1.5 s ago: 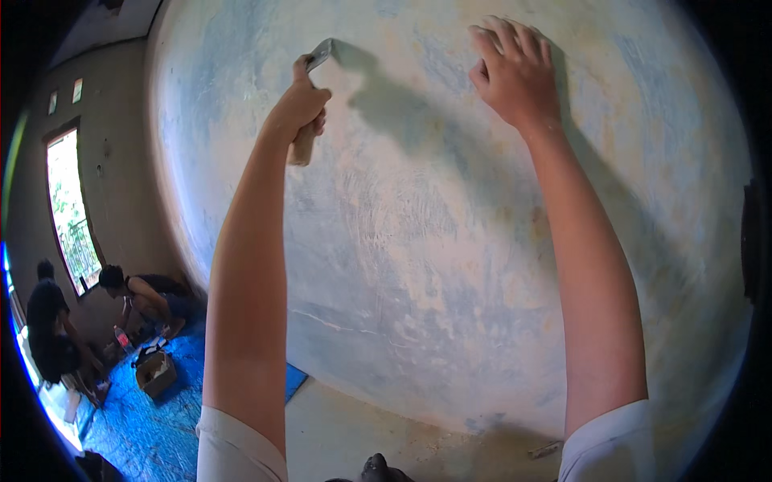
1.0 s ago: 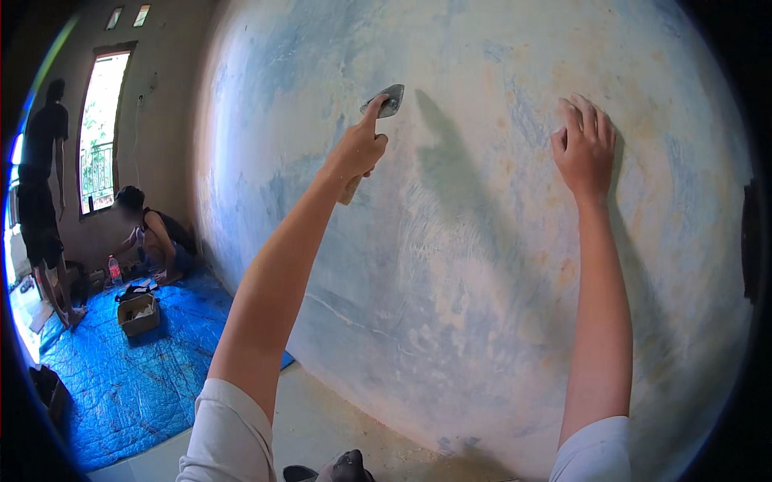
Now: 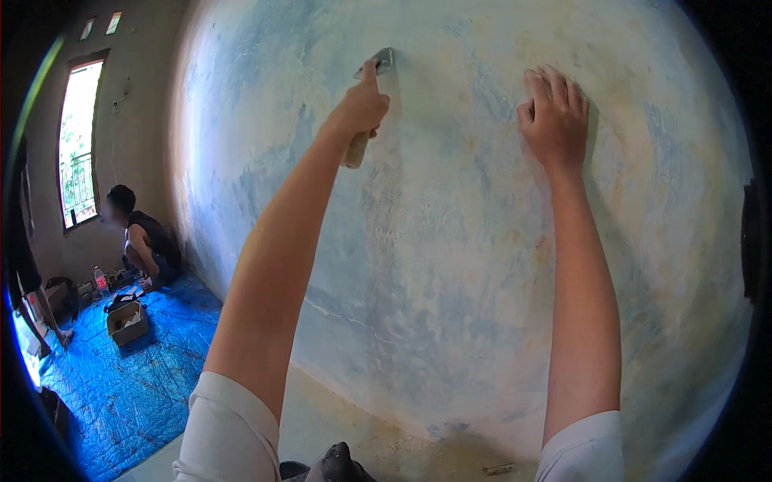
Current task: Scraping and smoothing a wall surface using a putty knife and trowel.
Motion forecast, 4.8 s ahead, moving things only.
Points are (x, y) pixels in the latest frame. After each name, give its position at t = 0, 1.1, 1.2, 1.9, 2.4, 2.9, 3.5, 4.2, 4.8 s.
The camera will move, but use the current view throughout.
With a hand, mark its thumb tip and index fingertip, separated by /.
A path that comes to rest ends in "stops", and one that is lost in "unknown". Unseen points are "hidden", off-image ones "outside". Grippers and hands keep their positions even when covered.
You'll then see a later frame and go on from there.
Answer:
pointed metal trowel with wooden handle: (368, 101) (368, 109) (367, 108) (366, 102) (361, 99) (247, 344) (452, 465) (548, 424) (615, 131)
left hand: (383, 100)/(372, 68) (383, 104)/(376, 72) (385, 106)/(378, 75) (379, 101)/(371, 69) (375, 95)/(368, 64) (254, 326)/(248, 302) (426, 438)/(439, 446) (393, 452)/(407, 432) (475, 202)/(461, 126)
right hand: (535, 100)/(533, 73) (536, 100)/(535, 77) (536, 101)/(535, 77) (536, 101)/(535, 76) (533, 100)/(532, 76) (539, 432)/(546, 415) outside (532, 438)/(543, 420) (622, 173)/(610, 115)

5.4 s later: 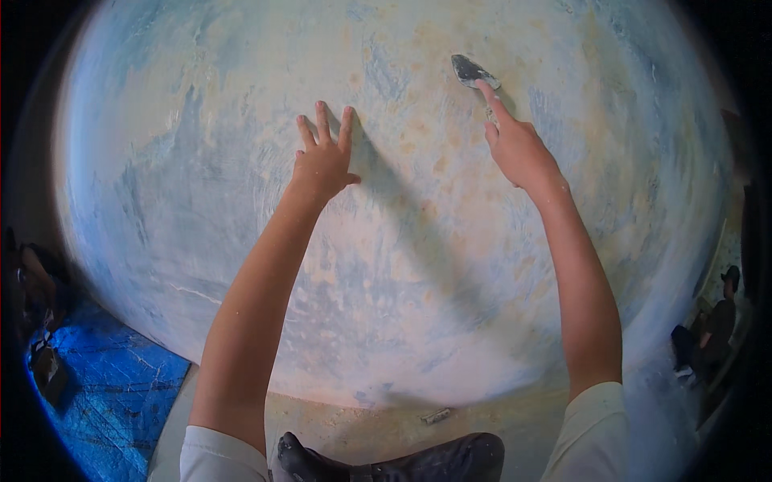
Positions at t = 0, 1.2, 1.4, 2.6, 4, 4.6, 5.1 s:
pointed metal trowel with wooden handle: (490, 99) (488, 83) (489, 107) (479, 110) (451, 55) (453, 74) (458, 79)
right hand: (491, 131)/(486, 90) (495, 112)/(482, 71) (498, 135)/(483, 91) (485, 135)/(472, 94) (461, 81)/(446, 43) (464, 101)/(445, 60) (462, 108)/(455, 66)

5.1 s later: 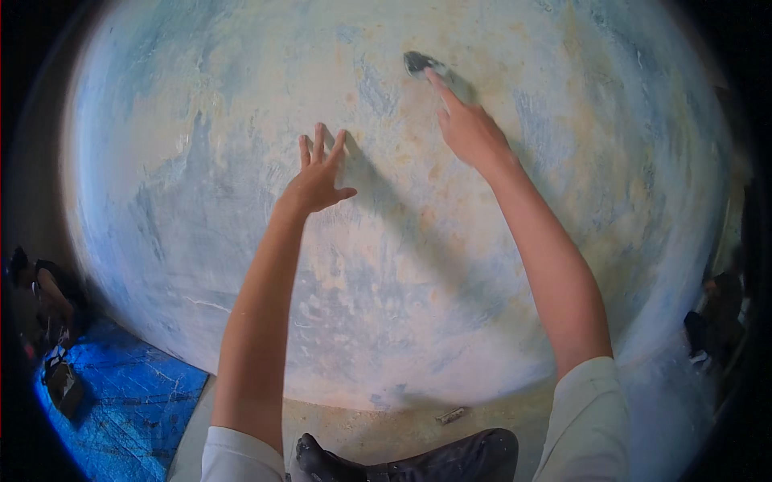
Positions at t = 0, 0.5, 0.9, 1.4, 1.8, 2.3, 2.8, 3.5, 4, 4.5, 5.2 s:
pointed metal trowel with wooden handle: (439, 88) (522, 284) (538, 371) (513, 211) (507, 207) (506, 216) (529, 178) (522, 168) (518, 167) (520, 182) (517, 161)
left hand: (346, 194)/(337, 132) (231, 435)/(220, 420) (278, 443)/(265, 421) (354, 437)/(356, 428) (347, 433)/(351, 427) (341, 429)/(346, 424) (345, 430)/(352, 423) (348, 433)/(355, 424) stops
right hand: (445, 115)/(435, 75) (562, 477)/(570, 471) (522, 393)/(538, 378) (515, 241)/(516, 204) (505, 242)/(509, 204) (504, 242)/(510, 204) (530, 205)/(530, 167) (521, 199)/(520, 158) (520, 202)/(519, 160) (520, 212)/(522, 170) (514, 190)/(517, 150)

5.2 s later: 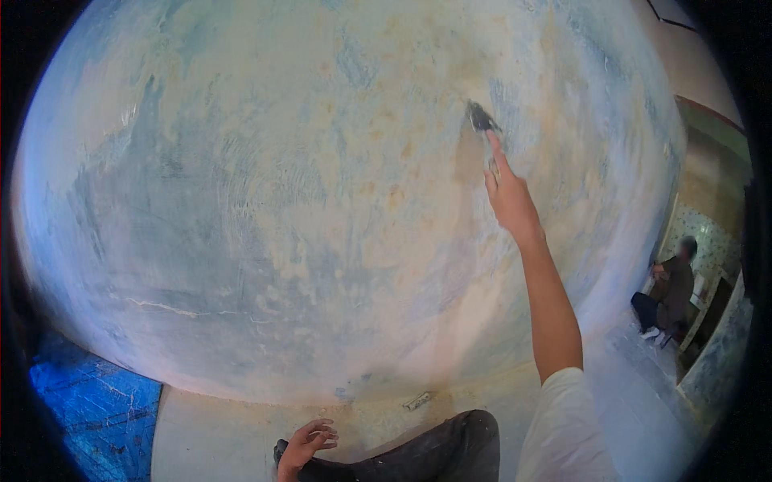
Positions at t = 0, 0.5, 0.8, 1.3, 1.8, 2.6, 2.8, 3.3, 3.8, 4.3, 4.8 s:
pointed metal trowel with wooden handle: (492, 145) (492, 155) (493, 138) (526, 227) (542, 294) (552, 205) (559, 187) (556, 186) (553, 191) (509, 344) (495, 371)
left hand: (327, 432)/(329, 423) (325, 432)/(328, 422) (328, 432)/(330, 423) (329, 430)/(331, 421) (319, 424)/(319, 419) (393, 169)/(416, 142) (398, 171)/(423, 145) (399, 174)/(425, 146) (395, 176)/(422, 147) (384, 170)/(410, 144) (374, 190)/(402, 165)
right hand: (487, 172)/(493, 134) (489, 186)/(493, 145) (488, 170)/(495, 131) (541, 397)/(540, 407) (538, 316)/(559, 290) (541, 228)/(550, 203) (546, 206)/(559, 183) (545, 205)/(557, 183) (541, 210)/(557, 187) (491, 356)/(515, 342) (477, 381)/(503, 369)

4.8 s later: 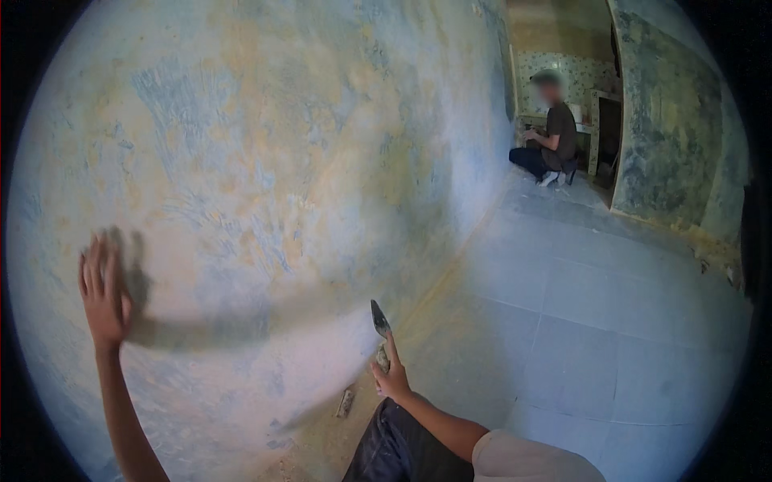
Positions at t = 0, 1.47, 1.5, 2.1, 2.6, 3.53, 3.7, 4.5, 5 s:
pointed metal trowel with wooden handle: (384, 342) (388, 342) (388, 344) (386, 341) (386, 341) (391, 343) (388, 343) (361, 379) (358, 377)
left hand: (115, 286)/(113, 246) outside outside outside outside outside outside outside outside
right hand: (372, 364)/(391, 334) (377, 366)/(395, 337) (377, 366)/(395, 338) (377, 365)/(395, 336) (376, 364)/(395, 337) (379, 365)/(398, 337) (379, 365)/(397, 338) (386, 335)/(397, 313) (385, 334)/(398, 305)

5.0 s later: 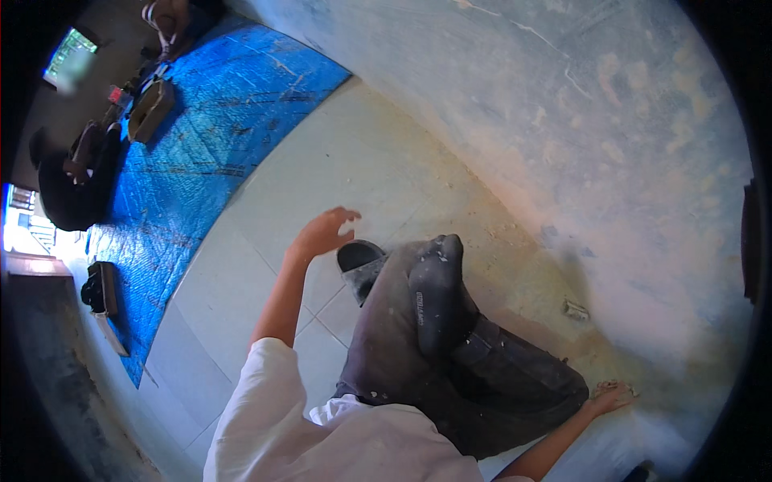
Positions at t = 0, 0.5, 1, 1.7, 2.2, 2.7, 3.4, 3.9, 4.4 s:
pointed metal trowel with wooden handle: (620, 390) (629, 400) outside outside outside outside outside outside hidden
black slide sandal with grey strap: (363, 269) (364, 265) (374, 253) (369, 261) (249, 203) (339, 214) (339, 214) hidden hidden
left hand: (351, 235)/(357, 219) (367, 284)/(365, 259) (372, 260)/(366, 244) (336, 236)/(343, 202) (252, 217)/(273, 206) (351, 272)/(356, 261) (511, 288)/(518, 287) outside outside
right hand: (623, 379)/(636, 393) (623, 379)/(641, 392) (613, 462)/(614, 471) outside unknown

